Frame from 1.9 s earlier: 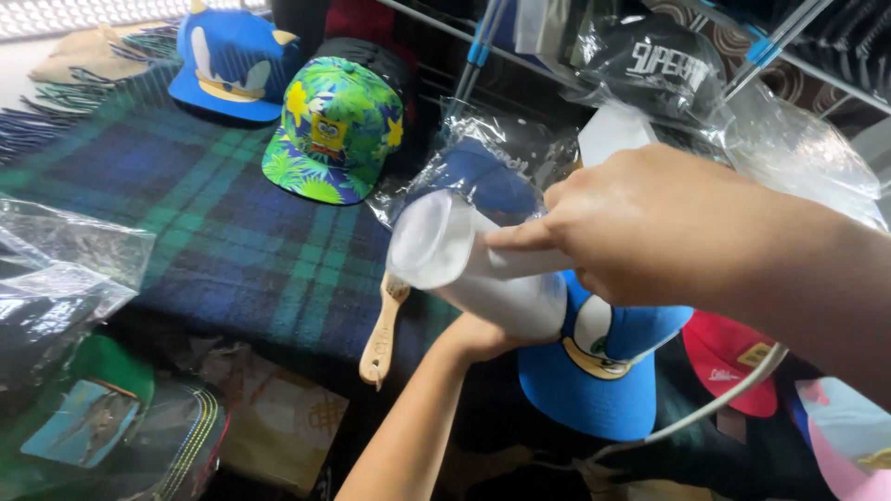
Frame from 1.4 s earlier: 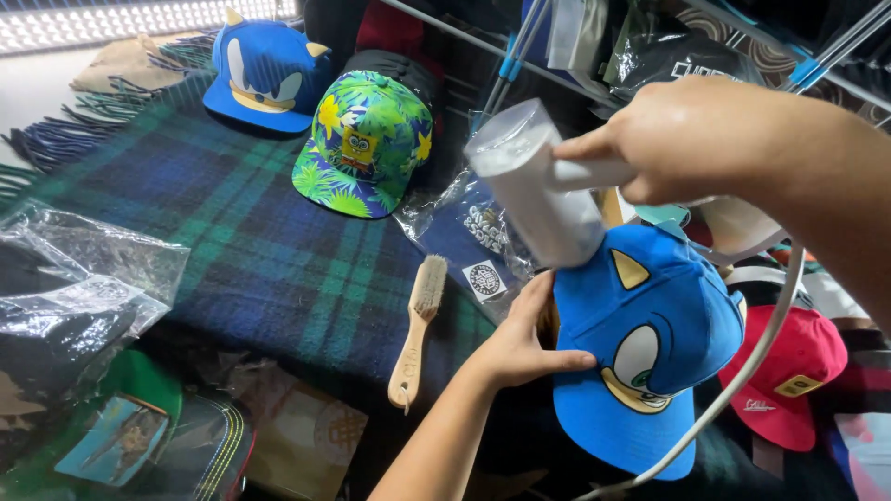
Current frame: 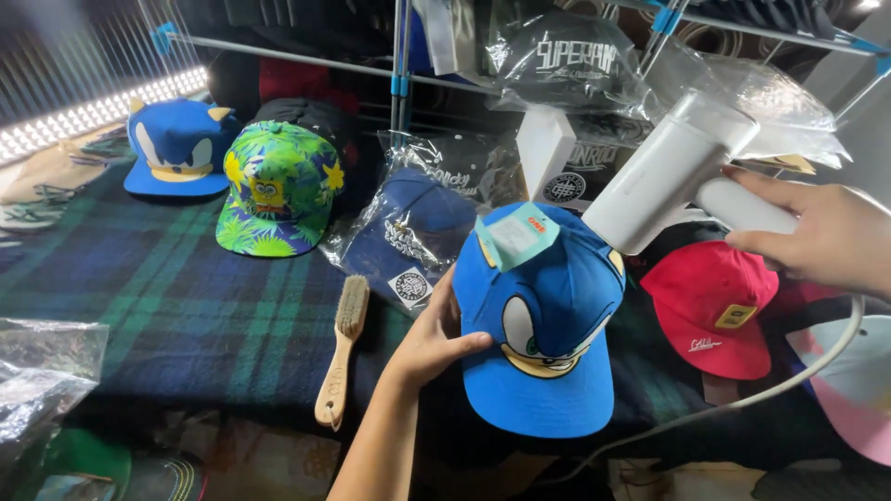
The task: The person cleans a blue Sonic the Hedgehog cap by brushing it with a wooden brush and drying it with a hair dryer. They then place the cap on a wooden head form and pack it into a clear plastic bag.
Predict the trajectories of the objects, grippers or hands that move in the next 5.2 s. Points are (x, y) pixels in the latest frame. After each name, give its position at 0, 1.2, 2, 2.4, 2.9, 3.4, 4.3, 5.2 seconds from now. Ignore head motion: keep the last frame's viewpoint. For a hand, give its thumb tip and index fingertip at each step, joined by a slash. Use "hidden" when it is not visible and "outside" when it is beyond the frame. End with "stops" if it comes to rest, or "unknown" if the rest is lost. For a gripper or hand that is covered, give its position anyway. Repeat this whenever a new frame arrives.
blue Sonic cap with paper tag: (537, 313) (544, 315) (538, 315) (538, 315) (543, 313) (546, 287) (548, 299) (525, 308)
white handheld steamer (hair dryer): (671, 174) (703, 371) (685, 415) (684, 415) (702, 407) (654, 425) (709, 425) (728, 406)
left hand: (484, 338)/(468, 254) (497, 337)/(474, 258) (485, 341)/(466, 260) (477, 324)/(466, 260) (518, 393)/(507, 396) (582, 404)/(582, 411) (561, 385)/(554, 415) (436, 350)/(426, 331)
right hand: (730, 237)/(741, 176) (662, 416)/(663, 404) (629, 461)/(629, 444) (632, 453)/(630, 445) (647, 437)/(644, 459) (605, 459)/(636, 442) (689, 482)/(715, 439) (682, 450)/(678, 452)

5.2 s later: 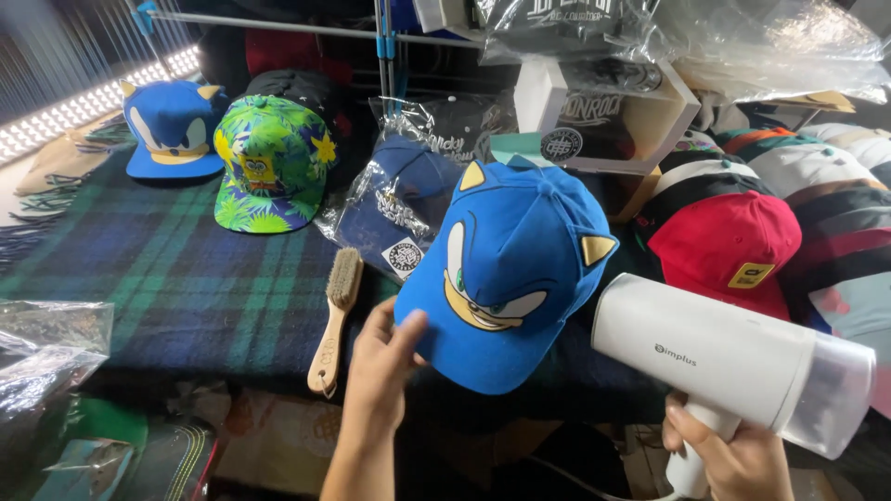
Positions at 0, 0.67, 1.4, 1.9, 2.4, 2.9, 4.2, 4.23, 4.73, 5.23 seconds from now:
blue Sonic cap with paper tag: (512, 271) (503, 236) (512, 232) (512, 236) (506, 233) (501, 252) (543, 274) (543, 274) (539, 266) (534, 272)
white handheld steamer (hair dryer): (724, 365) (702, 346) (713, 255) (672, 197) (696, 119) (648, 101) (652, 276) (654, 281) (664, 262) (664, 262)
left hand: (421, 315)/(415, 298) (398, 264)/(395, 255) (420, 204)/(398, 183) (426, 193)/(405, 172) (419, 210)/(392, 190) (466, 313)/(482, 314) (440, 307)/(433, 280) (441, 294)/(435, 267) (464, 199)/(477, 172) (462, 162)/(494, 165)
right hand: (674, 409)/(671, 410) (648, 384)/(649, 398) (676, 314)/(671, 306) (668, 255)/(649, 249) (697, 187)/(707, 192) (670, 182)/(665, 148) (624, 319)/(622, 344) (635, 315)/(629, 339) (623, 232)/(605, 190) (604, 176)/(554, 169)

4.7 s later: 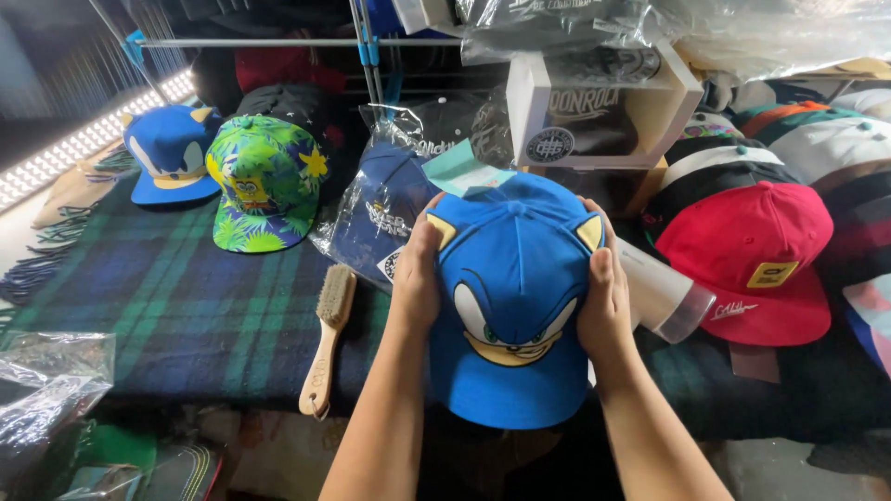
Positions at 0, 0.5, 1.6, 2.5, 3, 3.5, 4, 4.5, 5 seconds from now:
blue Sonic cap with paper tag: (512, 292) (514, 294) hidden hidden (530, 315) stops
clear plastic bag: hidden hidden (764, 14) outside (862, 72) (749, 163) outside (621, 175) outside
left hand: (434, 223)/(451, 190) (431, 183)/(472, 179) unknown
right hand: (604, 250)/(589, 201) (589, 186)/(539, 178) (735, 44)/(739, 18) outside unknown

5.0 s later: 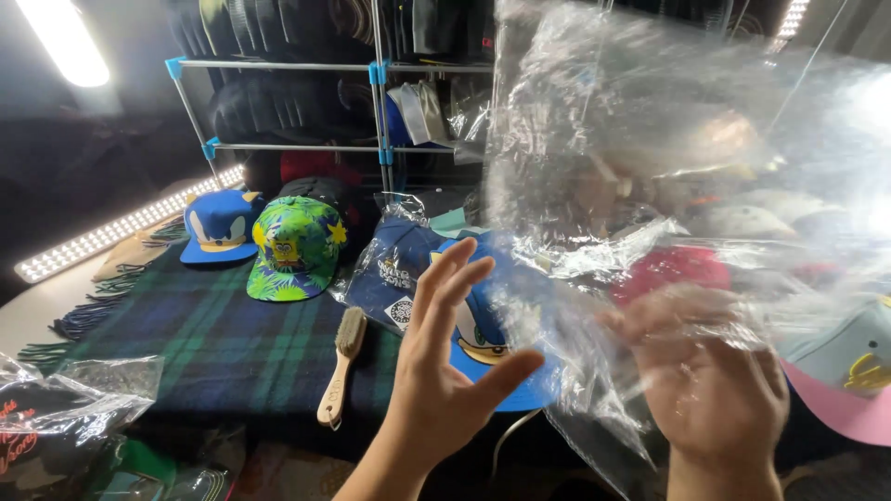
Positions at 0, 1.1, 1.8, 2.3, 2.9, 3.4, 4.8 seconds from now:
clear plastic bag: (668, 223) (386, 332) (391, 374) (393, 398) (450, 410) (473, 232) (188, 340)
left hand: (536, 361)/(494, 264) (465, 328)/(508, 279) (510, 324)/(521, 316) (494, 326)/(492, 327) (427, 320)/(426, 311) (238, 292)/(251, 299) outside
right hand: (707, 336)/(664, 341) (557, 305)/(559, 297) (558, 313)/(557, 308) (558, 305)/(534, 289) (586, 312)/(579, 318) (696, 241)/(688, 259) (307, 284)/(292, 242)

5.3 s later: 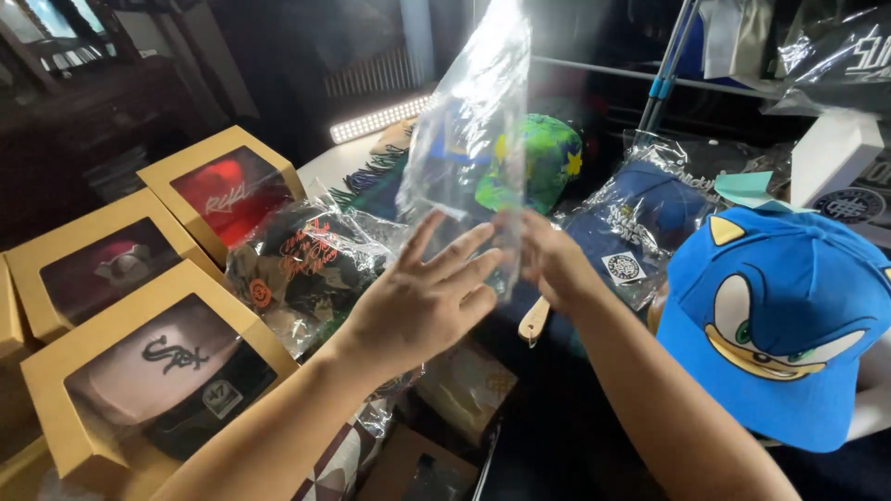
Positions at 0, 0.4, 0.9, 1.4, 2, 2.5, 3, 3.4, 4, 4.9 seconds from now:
clear plastic bag: (471, 153) (455, 240) (441, 262) (446, 257) (472, 253) (483, 257) (475, 270) (469, 249) (472, 253) (457, 260)
left hand: (469, 297)/(480, 298) (508, 339)/(511, 334) (519, 355)/(477, 308) (453, 313)/(448, 276) (427, 289)/(450, 272) (466, 291)/(485, 262) (447, 234)/(461, 238) (467, 288)/(487, 243) (437, 317)/(444, 289) (425, 323)/(391, 275)
right hand: (516, 218)/(492, 215) (537, 303)/(540, 282) (504, 337)/(513, 314) (514, 334)/(527, 309) (544, 315)/(562, 290) (478, 348)/(473, 310) (483, 379)/(482, 374) (449, 355)/(449, 310) (453, 348)/(466, 325) (488, 366)/(456, 304)

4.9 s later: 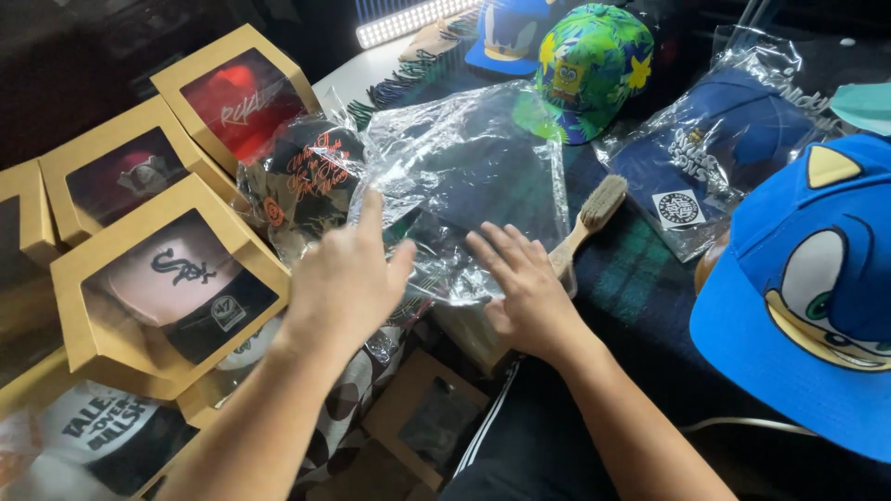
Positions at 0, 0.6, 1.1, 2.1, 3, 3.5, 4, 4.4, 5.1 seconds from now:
clear plastic bag: (466, 188) (493, 192) (485, 176) (533, 158) (518, 138) (492, 173) (533, 199) (556, 198) (544, 220)
left hand: (417, 257)/(385, 201) (526, 217)/(502, 179) (508, 135)/(460, 103) (475, 165)/(457, 151) (490, 146)/(465, 123) (452, 136)/(431, 123) (501, 118)/(464, 91) (585, 134)/(528, 64) (498, 152)/(446, 140)
right hand: (497, 306)/(465, 238) (546, 253)/(542, 194) (521, 280)/(523, 229) (513, 254)/(577, 177) (512, 175)/(539, 133) (521, 164)/(542, 126) (623, 189)/(621, 147) (607, 165)/(646, 111) (585, 177)/(625, 165)

